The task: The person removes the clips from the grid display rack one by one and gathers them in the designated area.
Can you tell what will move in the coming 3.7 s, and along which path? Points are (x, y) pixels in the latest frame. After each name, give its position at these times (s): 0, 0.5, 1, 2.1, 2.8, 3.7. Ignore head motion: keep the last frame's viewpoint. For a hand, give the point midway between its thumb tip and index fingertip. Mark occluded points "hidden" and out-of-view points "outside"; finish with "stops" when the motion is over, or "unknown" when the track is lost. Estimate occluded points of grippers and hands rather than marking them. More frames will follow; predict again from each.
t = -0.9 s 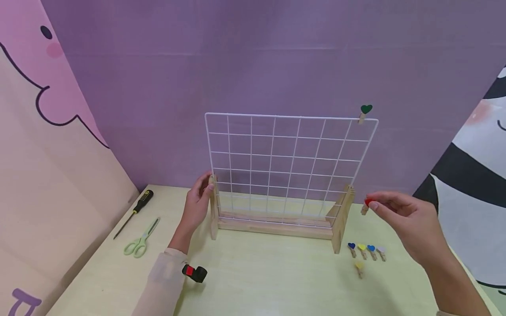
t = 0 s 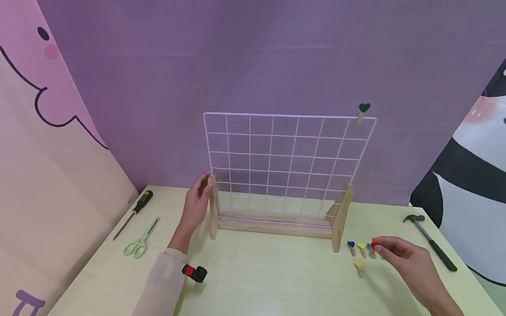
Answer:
red heart clothespin: (373, 249) (371, 267) (370, 270) stops
right hand: (376, 240) (375, 256) (374, 262) (377, 254) (388, 168) (377, 107)

